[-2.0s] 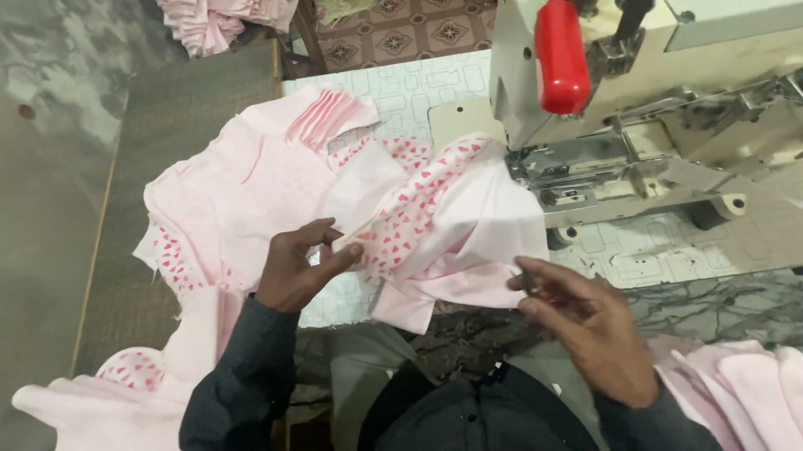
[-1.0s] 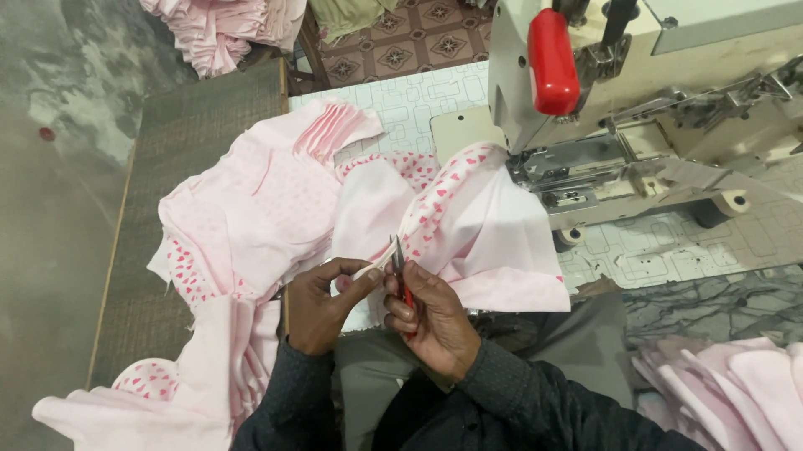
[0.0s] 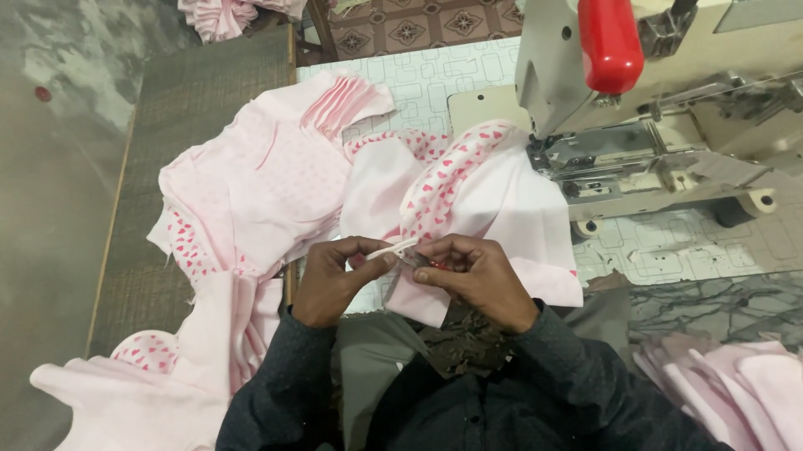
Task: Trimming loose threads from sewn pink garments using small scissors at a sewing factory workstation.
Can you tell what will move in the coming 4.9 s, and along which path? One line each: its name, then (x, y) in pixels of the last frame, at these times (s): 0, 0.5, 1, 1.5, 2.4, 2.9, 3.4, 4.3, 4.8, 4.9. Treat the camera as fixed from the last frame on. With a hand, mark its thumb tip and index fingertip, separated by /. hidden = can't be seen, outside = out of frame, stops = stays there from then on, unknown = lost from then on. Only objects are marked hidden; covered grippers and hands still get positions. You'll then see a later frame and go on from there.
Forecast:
red-handled thread snips: (427, 263) (432, 261) (410, 207) (357, 216) (359, 239) (360, 251) (349, 195) (212, 428) (217, 398) (214, 398)
pink heart-print garment piece: (380, 194) (378, 194) (326, 245) (311, 264) (310, 289) (321, 287) (248, 393) outside outside outside
left hand: (394, 261)/(391, 247) (401, 273)/(396, 259) (318, 289)/(299, 284) (266, 271)/(265, 264) (322, 229)/(271, 228) (296, 244)/(289, 237) outside/(87, 406) outside (113, 410)/(121, 417) outside
right hand: (411, 277)/(416, 250) (413, 277)/(419, 261) (373, 208)/(367, 214) (367, 234)/(352, 216) (329, 261)/(343, 230) (342, 272)/(365, 262) (320, 228)/(315, 250) (204, 416)/(205, 432) (231, 383)/(181, 409) (227, 382)/(181, 409)

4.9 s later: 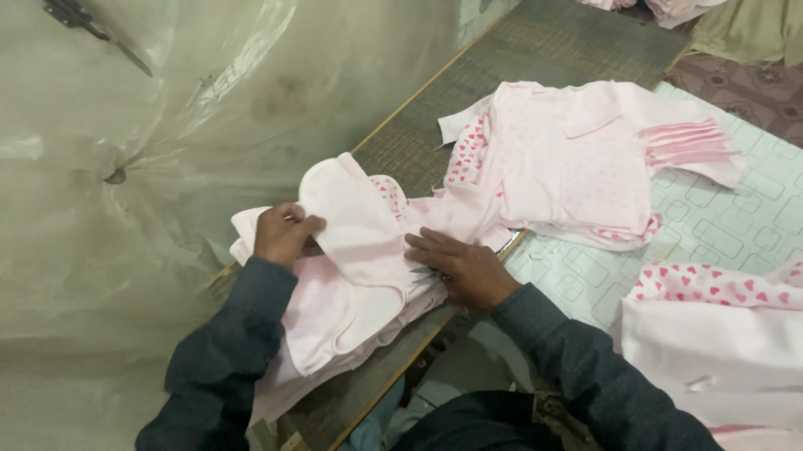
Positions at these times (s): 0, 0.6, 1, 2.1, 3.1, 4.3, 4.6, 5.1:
red-handled thread snips: (429, 272) (414, 331) (407, 290) outside outside outside outside outside
pink heart-print garment piece: (341, 278) (345, 290) (343, 260) (343, 260) hidden hidden hidden hidden
pink heart-print garment piece: (718, 348) (718, 348) (718, 348) (684, 346) (606, 356) (613, 337) (632, 332) (653, 303)
left hand: (325, 222)/(315, 221) (369, 243)/(357, 205) (360, 329)/(323, 275) (703, 395)/(680, 385) (594, 431)/(586, 427) (599, 357)/(613, 376) (647, 327)/(697, 366) (694, 318)/(731, 356)
right hand: (442, 270)/(408, 258) (412, 308)/(390, 302) (413, 279)/(388, 263) outside outside outside outside outside

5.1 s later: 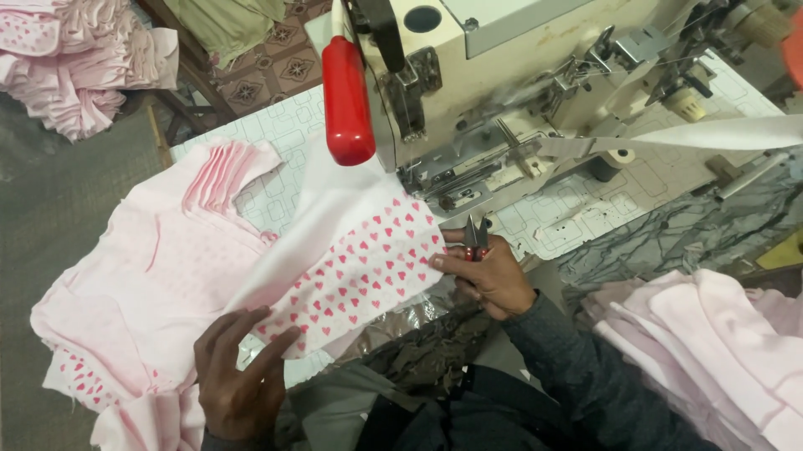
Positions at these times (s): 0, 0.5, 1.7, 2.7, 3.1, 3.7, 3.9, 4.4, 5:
red-handled thread snips: (477, 241) (420, 320) (489, 238) (507, 287) (494, 285) (475, 283) (469, 282) (439, 268) (437, 275)
pink heart-print garment piece: (351, 251) (350, 251) (368, 251) (341, 288) (357, 279) (363, 289) (367, 293) (367, 287) (381, 286)
left hand: (260, 338)/(295, 331) (281, 347)/(311, 339) (288, 243)/(266, 166) (370, 354)/(371, 335) (335, 404)/(337, 374) (404, 394)/(426, 368) (450, 426)/(427, 359) (335, 253)/(321, 243) (408, 233)/(426, 211)
right hand: (438, 265)/(435, 235) (403, 285)/(400, 284) (444, 254)/(447, 245) (479, 286)/(469, 292) (450, 305)/(443, 282) (405, 308)/(395, 289) (444, 285)/(432, 280) (402, 275)/(411, 276) (404, 285)/(412, 286)

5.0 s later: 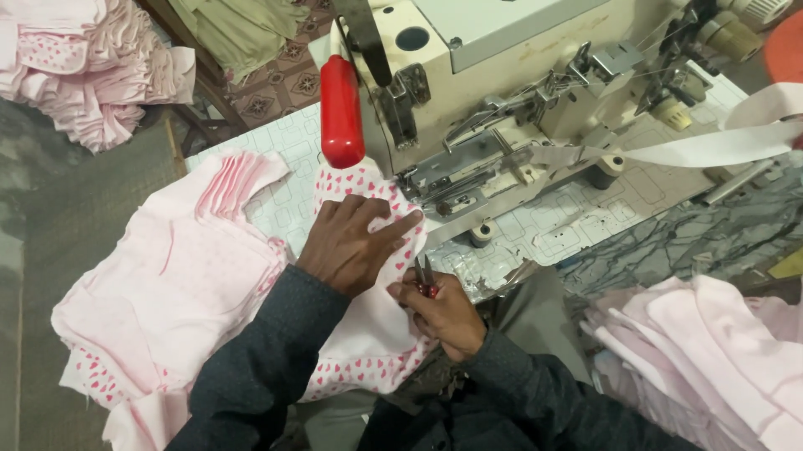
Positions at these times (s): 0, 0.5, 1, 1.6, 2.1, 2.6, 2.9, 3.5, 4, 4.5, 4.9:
red-handled thread snips: (425, 278) (478, 226) (479, 232) (466, 266) (467, 273) (484, 270) (481, 272) (480, 276) (489, 270) (480, 232) (473, 231)
pink heart-print garment piece: (370, 288) (413, 283) (397, 278) (371, 283) (391, 267) (391, 277) (387, 287) (385, 293) (383, 296) (355, 251) (333, 244)
left hand: (396, 238)/(414, 217) (418, 259)/(404, 235) (353, 218)/(373, 200) (335, 345)/(329, 319) (397, 308)/(393, 271) (405, 337)/(413, 295) (372, 364)/(369, 353) (358, 350)/(369, 311) (362, 358)/(363, 312) (312, 260)/(311, 243) (296, 291)/(276, 250)
right hand: (392, 288)/(401, 289) (439, 236)/(441, 231) (432, 241)/(444, 230) (440, 267)/(451, 269) (442, 270)/(448, 250) (451, 295)/(447, 288) (449, 289)/(449, 275) (451, 290)/(444, 283) (458, 287)/(453, 289) (439, 243)/(443, 238) (433, 236)/(438, 231)

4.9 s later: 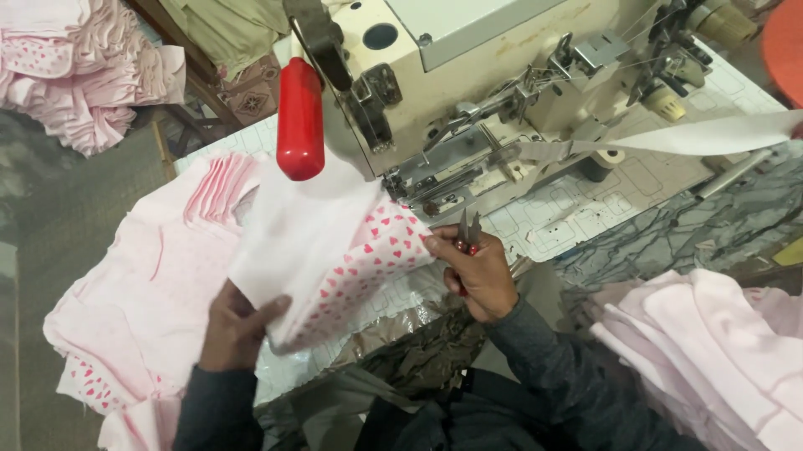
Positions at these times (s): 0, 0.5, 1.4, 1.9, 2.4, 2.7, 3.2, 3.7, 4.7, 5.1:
red-handled thread snips: (468, 234) (464, 241) (462, 244) (446, 262) (448, 271) (465, 241) (453, 243) (391, 335) (264, 273) (220, 304)
pink heart-print garment piece: (326, 251) (309, 265) (335, 256) (363, 232) (362, 236) (362, 241) (354, 236) (320, 198) (292, 188) (292, 188)
pink heart-print garment piece: (148, 282) (148, 282) (148, 282) (148, 282) (148, 282) (148, 282) (148, 282) (148, 282) (159, 280) (59, 345)
left hand: (291, 300)/(270, 258) (260, 315)/(228, 258) (329, 281)/(288, 238) (351, 240)/(352, 216) (403, 273)/(414, 225) (407, 278)/(402, 231) (370, 235)/(373, 210) (344, 205)/(329, 170) (160, 263)/(156, 255) (203, 280)/(195, 265)
right hand: (427, 241)/(433, 235) (428, 241)/(430, 241) (428, 246)/(432, 249) (406, 265)/(416, 264) (408, 276)/(414, 285) (423, 249)/(428, 250) (409, 246)/(412, 250) (366, 335)/(350, 332) (247, 276)/(234, 267) (168, 330)/(182, 261)

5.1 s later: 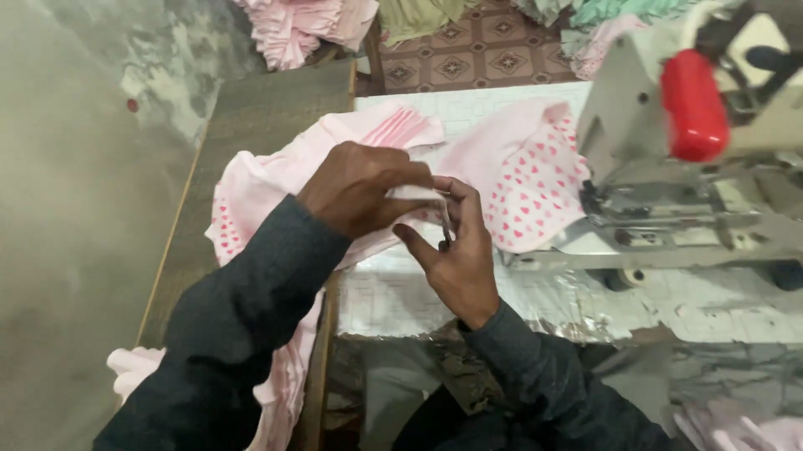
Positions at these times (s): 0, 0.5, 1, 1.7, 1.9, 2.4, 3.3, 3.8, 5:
red-handled thread snips: (447, 228) (699, 364) (638, 283) (667, 292) (664, 287) (652, 283) (629, 301) (668, 279) (628, 333)
pink heart-print garment piece: (376, 200) (610, 369) (550, 261) (585, 256) (586, 250) (579, 246) (578, 243) (556, 245) (530, 273)
left hand: (434, 202)/(438, 186) (546, 297)/(542, 308) (560, 179)/(541, 175) (604, 242)/(596, 219) (602, 240)/(599, 217) (578, 191)/(583, 178) (588, 302)/(631, 232) (490, 172)/(562, 123) (481, 261)/(478, 254)
right hand: (398, 229)/(433, 178) (651, 357)/(642, 356) (602, 272)/(596, 283) (627, 276)/(613, 279) (627, 273)/(612, 277) (609, 264)/(606, 269) (599, 285)/(593, 289) (618, 261)/(643, 268) (598, 348)/(608, 303)

